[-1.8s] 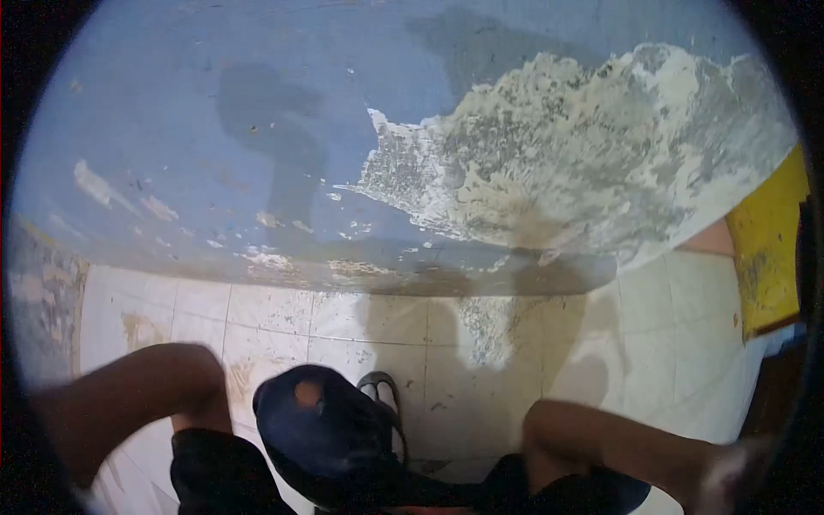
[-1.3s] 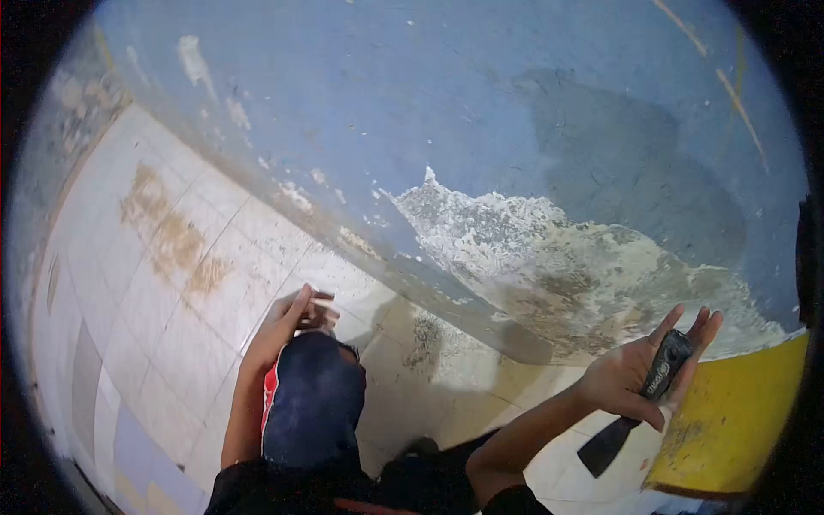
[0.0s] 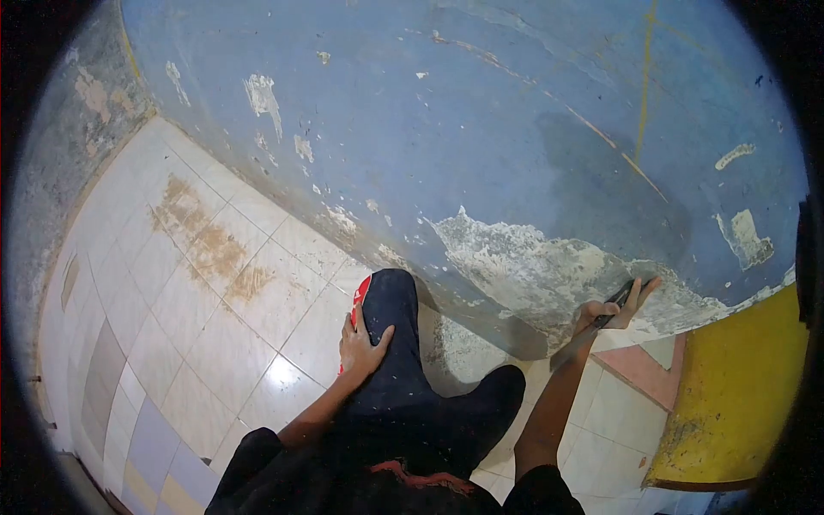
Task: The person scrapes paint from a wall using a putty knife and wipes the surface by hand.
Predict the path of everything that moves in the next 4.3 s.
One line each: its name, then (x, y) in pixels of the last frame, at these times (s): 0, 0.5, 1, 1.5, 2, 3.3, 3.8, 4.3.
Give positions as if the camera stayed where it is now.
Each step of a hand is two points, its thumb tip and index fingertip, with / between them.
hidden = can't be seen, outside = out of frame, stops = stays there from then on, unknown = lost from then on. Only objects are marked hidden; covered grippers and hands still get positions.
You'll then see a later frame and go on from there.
putty knife with black handle: (595, 322) (588, 308) (580, 306) (584, 327) (585, 333) (580, 358) (471, 292) (451, 277)
left hand: (392, 329)/(355, 305) (401, 322)/(368, 297) (395, 321)/(365, 296) (397, 320)/(366, 295) (389, 305)/(353, 283) (398, 299)/(373, 272) (469, 286)/(480, 294) (448, 282)/(455, 287)
right hand: (625, 305)/(641, 274) (615, 290)/(632, 270) (614, 288)/(632, 270) (610, 306)/(621, 282) (606, 317)/(619, 287) (586, 314)/(592, 295) (467, 319)/(465, 330) (450, 307)/(447, 310)

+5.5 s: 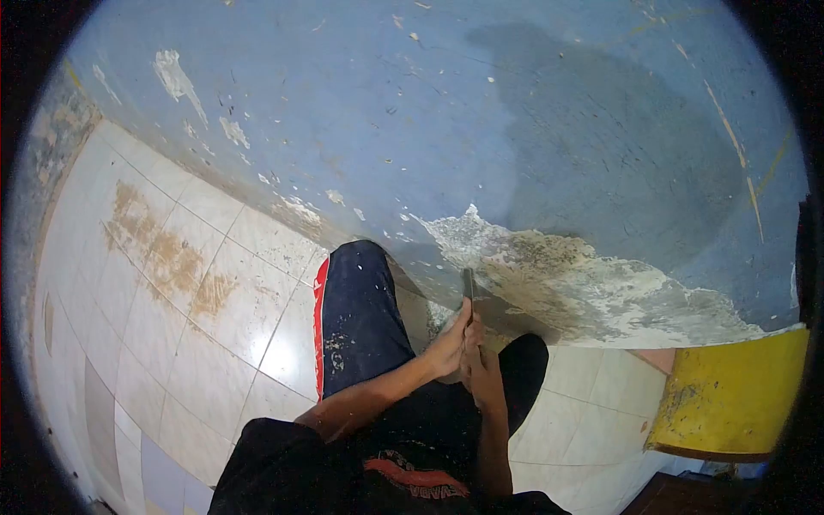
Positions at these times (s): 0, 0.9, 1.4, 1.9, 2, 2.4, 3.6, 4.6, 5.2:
putty knife with black handle: (470, 309) (447, 294) (445, 289) (444, 287) (459, 304) (446, 288) (485, 469) (494, 467) (605, 392)
left hand: (463, 297)/(472, 316) (443, 281)/(454, 306) (441, 283)/(450, 309) (440, 278)/(450, 305) (454, 292)/(461, 320) (441, 282)/(452, 307) (455, 268)/(455, 227) (425, 387)/(423, 379) (541, 362)/(584, 343)
right hand: (469, 337)/(460, 351) (450, 332)/(442, 345) (444, 329)/(437, 346) (446, 327)/(436, 348) (457, 341)/(448, 355) (444, 329)/(440, 348) (482, 471)/(491, 475) (488, 470)/(497, 476) (586, 409)/(577, 403)

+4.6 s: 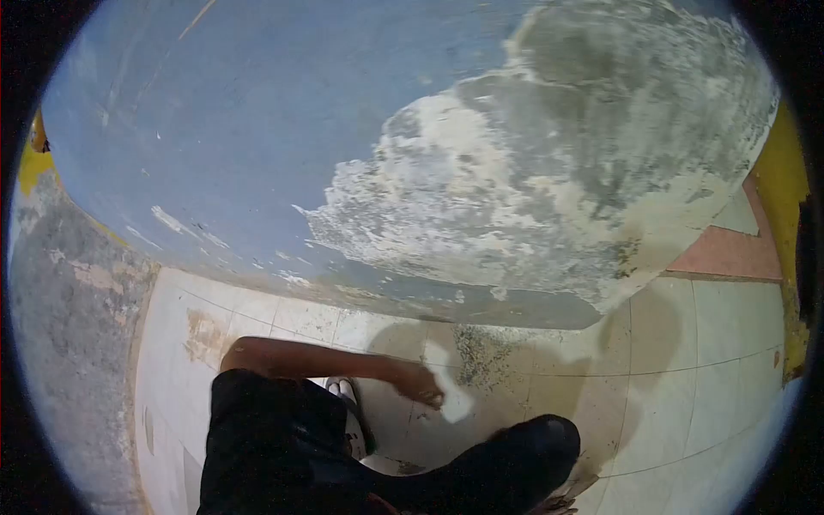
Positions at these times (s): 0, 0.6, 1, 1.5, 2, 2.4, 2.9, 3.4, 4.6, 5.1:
putty knife with black handle: (573, 492) (562, 348) (351, 251) (369, 288) (326, 267) (364, 286) (336, 272) (373, 291) (330, 271) (357, 263)
left hand: (434, 410)/(439, 402) (406, 324)/(495, 281) (334, 261)/(366, 260) (353, 282)/(368, 310) (311, 267)/(330, 283) (336, 278)/(362, 291) (318, 269)/(341, 277) (355, 283)/(379, 301) (310, 267)/(336, 280) (337, 259)/(362, 269)
right hand: (564, 497)/(578, 502) (524, 387)/(546, 382) (336, 274)/(364, 263) (369, 321)/(376, 351) (333, 303)/(345, 328) (378, 321)/(396, 336) (346, 305)/(366, 320) (375, 321)/(387, 345) (339, 304)/(358, 324) (361, 310)/(383, 293)

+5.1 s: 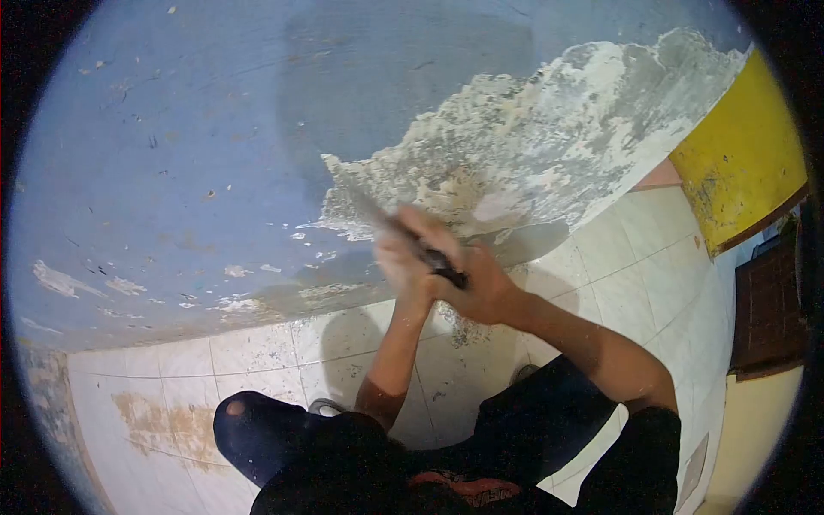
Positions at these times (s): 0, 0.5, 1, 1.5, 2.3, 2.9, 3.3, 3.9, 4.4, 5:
putty knife with black handle: (406, 234) (602, 248) (528, 358) (529, 278) (498, 299) (490, 267) (492, 259) (474, 265) (543, 248) (501, 257)
left hand: (394, 232)/(429, 236) (607, 244)/(619, 217) (529, 353)/(534, 336) (554, 282)/(539, 275) (531, 257)/(517, 277) (508, 258)/(498, 277) (515, 248)/(502, 267) (502, 256)/(489, 276) (557, 242)/(550, 259) (514, 257)/(507, 269)
right hand: (427, 293)/(433, 265) (597, 244)/(534, 228) (498, 353)/(489, 314) (496, 296)/(510, 280) (492, 310)/(477, 319) (471, 302)/(458, 312) (479, 291)/(464, 299) (439, 303)/(436, 296) (529, 286)/(514, 285) (493, 292)/(475, 300)

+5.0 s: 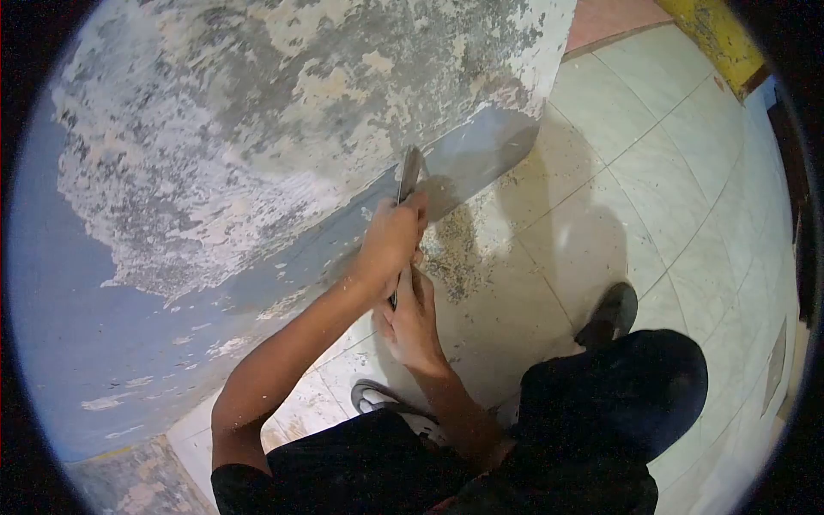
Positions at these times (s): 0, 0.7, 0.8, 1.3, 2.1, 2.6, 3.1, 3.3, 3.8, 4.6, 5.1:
putty knife with black handle: (402, 209) (385, 222) (409, 206) (426, 192) (452, 177) (511, 139) (378, 231) (393, 219) (435, 195) (395, 222) (442, 204)
left hand: (425, 198)/(421, 219) (407, 202)/(407, 223) (432, 192)/(435, 211) (449, 181)/(452, 196) (473, 162)/(465, 180) (534, 126)/(531, 142) (393, 215)/(389, 248) (411, 205)/(410, 228) (451, 180)/(452, 194) (414, 206)/(413, 225) (483, 158)/(476, 172)
right hand: (402, 264)/(385, 282) (384, 274)/(370, 283) (406, 259)/(391, 270) (412, 248)/(403, 258) (450, 230)/(429, 251) (506, 186)/(482, 199) (370, 280)/(351, 301) (387, 268)/(369, 290) (433, 241)/(413, 257) (393, 267)/(375, 290) (447, 214)/(423, 230)

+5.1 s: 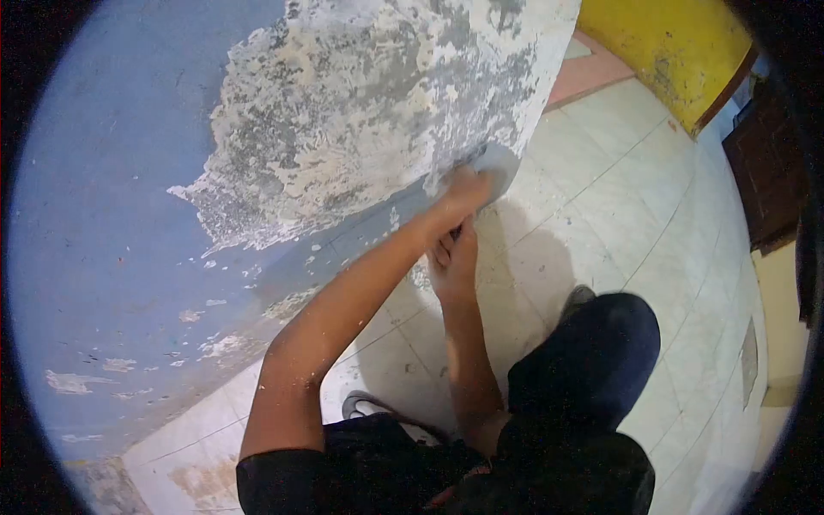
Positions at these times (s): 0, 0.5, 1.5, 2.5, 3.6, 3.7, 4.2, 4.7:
putty knife with black handle: (460, 206) (480, 242) (506, 261) (511, 234) (459, 205) (467, 197) (445, 204) (441, 212)
left hand: (489, 175)/(480, 189) (498, 204)/(493, 223) (529, 237)/(520, 255) (531, 192)/(527, 223) (457, 178)/(461, 205) (471, 167)/(468, 197) (454, 173)/(460, 207) (447, 183)/(453, 219)
right hand: (468, 208)/(452, 218) (492, 265)/(490, 269) (568, 331)/(580, 342) (505, 242)/(493, 263) (456, 225)/(441, 259) (463, 215)/(446, 249) (439, 234)/(419, 254) (426, 252)/(424, 258)

